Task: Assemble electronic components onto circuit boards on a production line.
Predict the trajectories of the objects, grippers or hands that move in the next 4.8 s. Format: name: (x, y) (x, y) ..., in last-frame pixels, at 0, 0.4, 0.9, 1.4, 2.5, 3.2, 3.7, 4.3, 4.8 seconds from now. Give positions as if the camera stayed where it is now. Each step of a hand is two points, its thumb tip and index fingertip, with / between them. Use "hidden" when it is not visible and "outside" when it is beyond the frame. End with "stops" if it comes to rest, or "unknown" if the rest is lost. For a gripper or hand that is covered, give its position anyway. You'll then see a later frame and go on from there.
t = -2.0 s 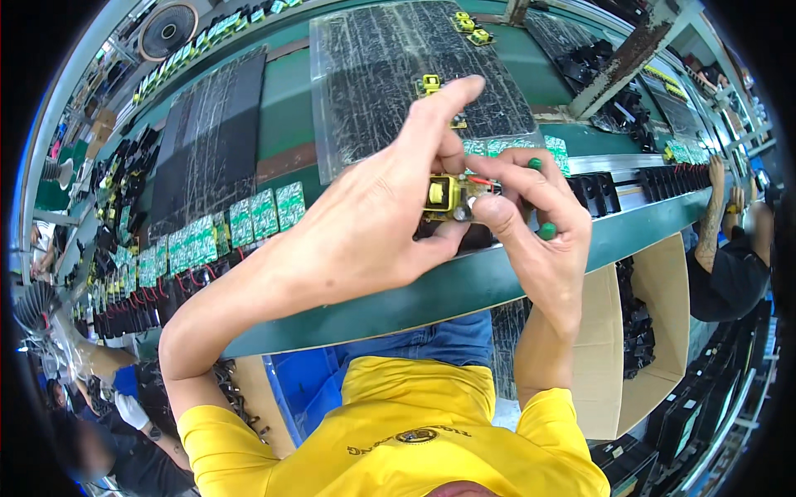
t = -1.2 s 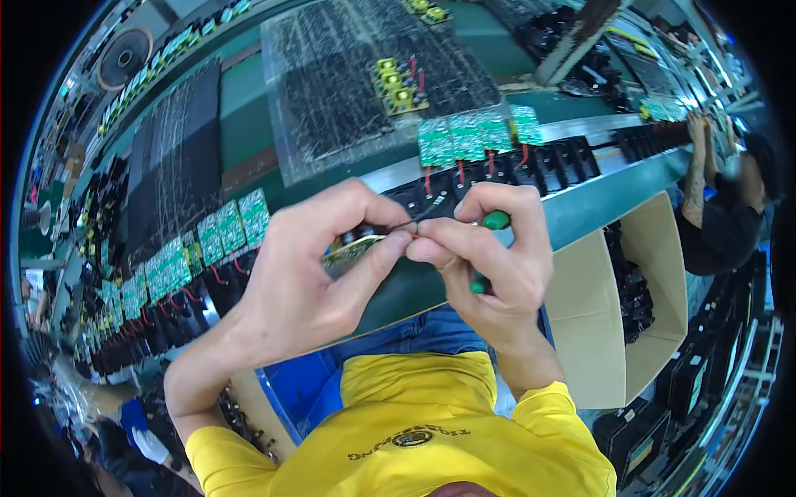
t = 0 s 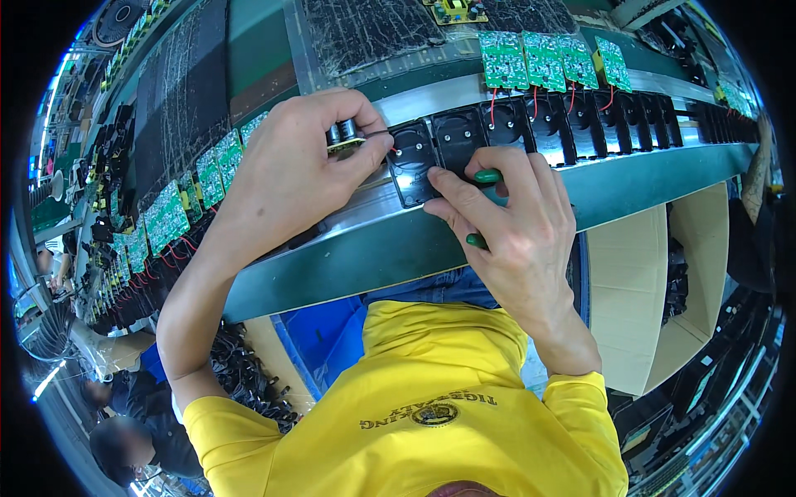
green-handled cutting pliers: (482, 206) (482, 207) (481, 205) (500, 126) (517, 195) (495, 198) stops
circuit board with yellow transformer: (345, 137) (341, 137) (344, 137) hidden (377, 152) (375, 153) (382, 153) (381, 145) (394, 151)
left hand: (369, 146)/(364, 143) (375, 146)/(366, 145) (374, 145)/(369, 145) (360, 156)/(375, 146) (384, 154)/(388, 150) (395, 140)/(394, 137) stops

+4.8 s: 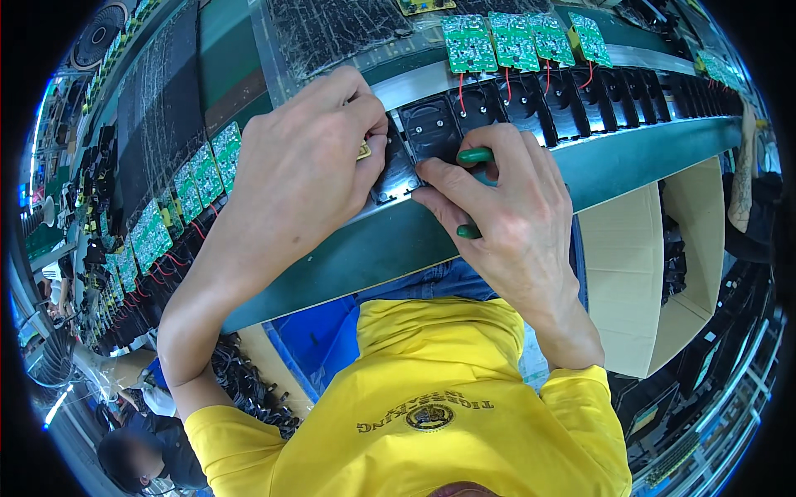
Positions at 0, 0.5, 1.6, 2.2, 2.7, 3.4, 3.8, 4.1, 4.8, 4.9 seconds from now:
green-handled cutting pliers: (473, 189) (494, 187) (411, 185) (429, 184) (407, 96) (431, 146) (434, 182) (482, 187) (621, 173) (633, 164)
circuit board with yellow transformer: (363, 149) hidden (372, 161) (366, 152) hidden hidden (341, 99) (313, 106) (255, 124) (255, 124)
circuit board with yellow transformer: (425, 5) (425, 5) (425, 5) (425, 5) (425, 5) (425, 5) (425, 5) (425, 5) (437, 4) outside
black plastic case: (394, 164) (394, 164) (394, 164) (394, 164) (394, 164) (379, 164) (369, 165) (304, 191) (297, 197) (297, 197)
left hand: (361, 139)/(358, 136) (380, 137)/(373, 131) (379, 143)/(377, 140) (369, 144)/(369, 140) (368, 156)/(364, 143) (371, 176)/(374, 155) (346, 86)/(354, 44) (309, 177)/(304, 147) (431, 13)/outside (427, 2)/outside
right hand: (437, 188)/(436, 169) (443, 190)/(440, 171) (418, 201)/(418, 195) (431, 201)/(427, 189) outside/(372, 19) (333, 136)/(308, 79) (420, 193)/(403, 170) (439, 201)/(432, 162) (555, 174)/(570, 129) (562, 164)/(579, 115)

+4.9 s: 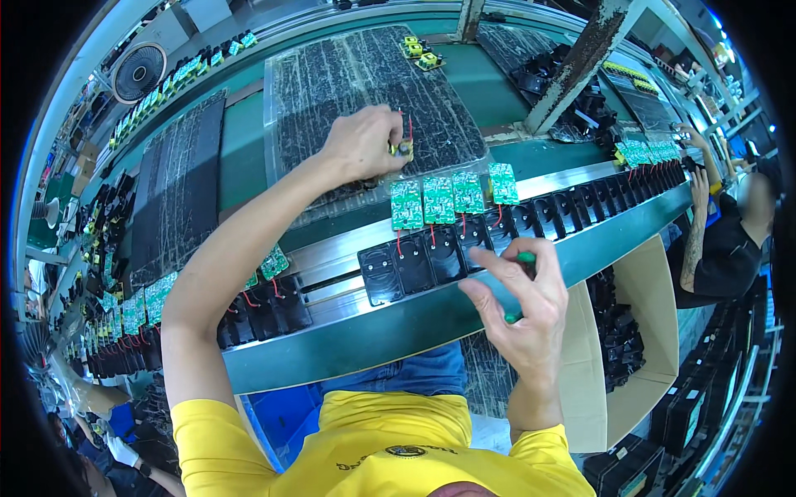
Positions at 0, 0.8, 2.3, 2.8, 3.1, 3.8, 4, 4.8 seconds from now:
green-handled cutting pliers: (521, 280) (514, 286) hidden (429, 301) (428, 301) (427, 302) (427, 302) (423, 294)
circuit board with yellow transformer: (400, 148) (440, 296) (330, 254) (333, 253) (330, 251) (330, 253) (334, 253) (339, 265)
left hand: (393, 155)/(389, 138) (418, 307)/(416, 271) (349, 260)/(344, 257) (352, 260)/(346, 257) (349, 259)/(343, 256) (348, 259)/(342, 256) (351, 261)/(346, 256) (349, 267)/(347, 261)
right hand: (467, 288)/(475, 253) (437, 285)/(435, 269) unknown

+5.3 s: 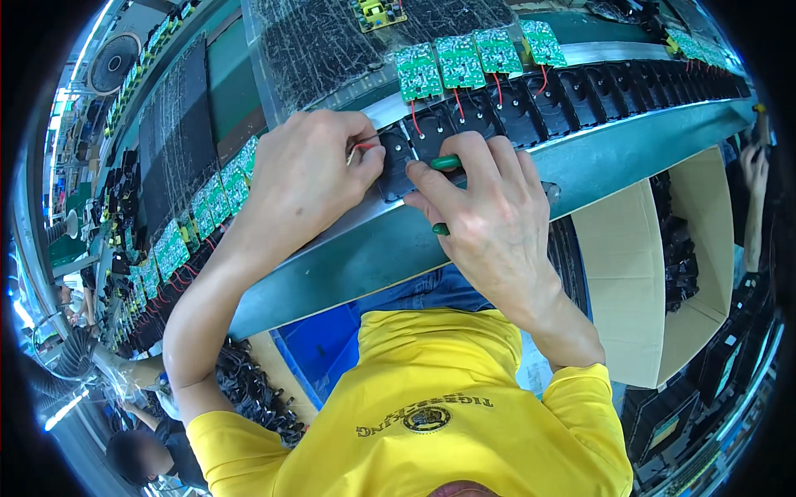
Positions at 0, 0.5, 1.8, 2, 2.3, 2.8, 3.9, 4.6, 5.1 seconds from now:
green-handled cutting pliers: (444, 189) (453, 193) (475, 237) (465, 140) (427, 110) (377, 141) (452, 197) (456, 197) (451, 193)
circuit board with yellow transformer: (353, 152) hidden (354, 168) (351, 175) (360, 172) (354, 171) (359, 152) (384, 160) (377, 160)
left hand: (365, 156)/(358, 156) (374, 156)/(361, 157) (360, 169)/(365, 155) (362, 169)/(372, 159) (366, 166)/(371, 159) (366, 170)/(369, 162) (383, 147)/(382, 145) (395, 146)/(390, 144) (387, 152)/(381, 151)
right hand: (430, 193)/(429, 171) (430, 192)/(433, 185) (420, 196)/(422, 172) (426, 86)/(395, 81) (491, 23)/(412, 41) (413, 35)/(371, 65) (436, 198)/(427, 181) stops

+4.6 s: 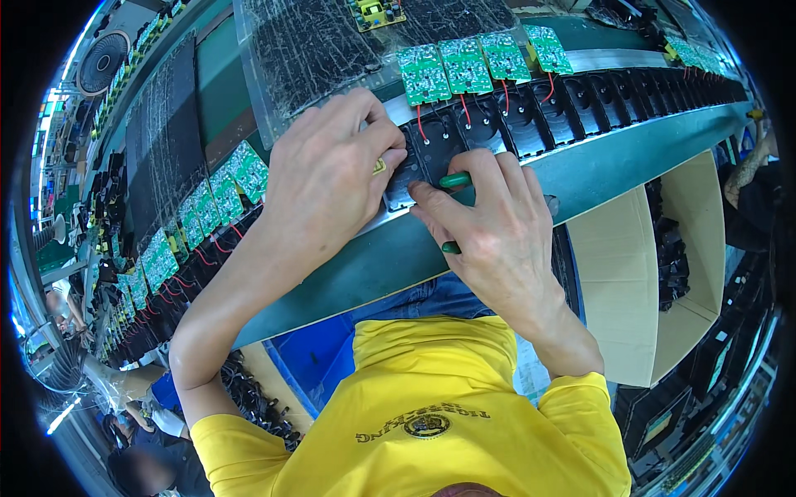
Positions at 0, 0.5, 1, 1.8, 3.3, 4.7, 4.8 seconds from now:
green-handled cutting pliers: (454, 205) (448, 201) (455, 126) (500, 200) (415, 265) (257, 337) (260, 362)
circuit board with yellow transformer: (377, 165) (369, 166) (378, 166) hidden (270, 166) hidden hidden
black plastic case: (402, 178) (402, 178) (402, 178) (398, 180) (296, 226) hidden hidden
row of black cases with wired green boards: (488, 93) (488, 93) (488, 93) (488, 93) (380, 137) (281, 191) (264, 200)
left hand: (389, 152)/(385, 150) (381, 158)/(375, 157) (384, 164)/(378, 160) (382, 167)/(379, 157) (406, 263)/(376, 221) (269, 305)/(226, 305) (268, 322)/(220, 325)
right hand: (437, 205)/(425, 188) (438, 206)/(425, 189) (488, 35)/(408, 29) (419, 149)/(391, 123) (382, 152)/(344, 71) (208, 234)/(170, 180) (195, 252)/(151, 178)

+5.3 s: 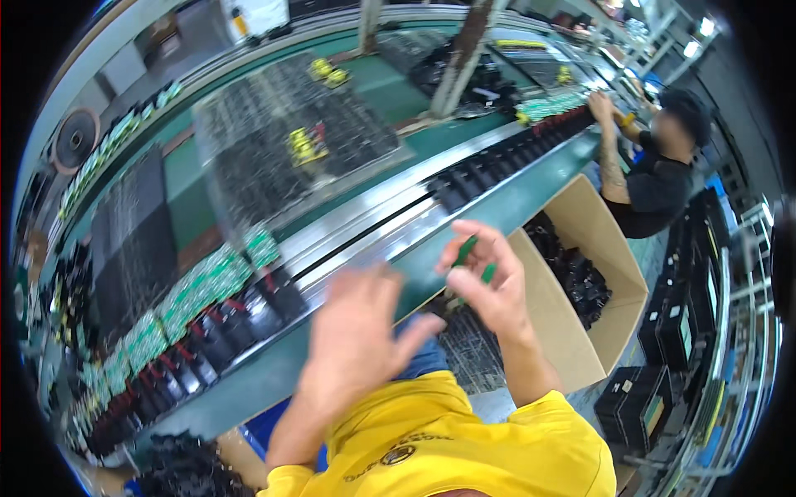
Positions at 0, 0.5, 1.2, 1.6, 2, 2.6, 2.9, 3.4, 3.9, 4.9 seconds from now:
green-handled cutting pliers: (473, 261) hidden hidden hidden (587, 217) (554, 264) (522, 273) (424, 232) (425, 236) (381, 279)
row of black cases with wired green boards: (230, 298) (204, 314) (137, 368) (144, 359) stops
row of black cases with wired green boards: (547, 124) (553, 128) (533, 136) (497, 148) stops
row of empty black cases: (479, 171) (479, 171) (459, 195) (407, 223) stops
circuit board with yellow transformer: (335, 77) (335, 77) (335, 77) (335, 77) (348, 86) (338, 129) stops
circuit board with yellow transformer: (322, 68) (322, 68) (322, 68) (322, 68) (331, 74) (317, 114) (309, 142) stops
circuit board with yellow transformer: hidden hidden hidden hidden hidden hidden hidden (345, 229) (375, 266) (287, 253)
left hand: (412, 308)/(390, 266) (280, 296)/(275, 245) (196, 348)/(187, 302) (313, 86)/(294, 70) (357, 91)/(338, 73) (356, 145)/(334, 111) (312, 177)/(307, 157) (356, 241)/(345, 167) (362, 279)/(363, 258) (309, 255)/(303, 256)
right hand: (447, 285)/(449, 224) (568, 128)/(571, 127) (552, 137)/(552, 130) (529, 159)/(532, 148) (571, 204)/(569, 202) (562, 236)/(558, 231) (534, 239)/(531, 221) (372, 256)/(368, 196) (368, 262)/(376, 248) (358, 284)/(355, 270)

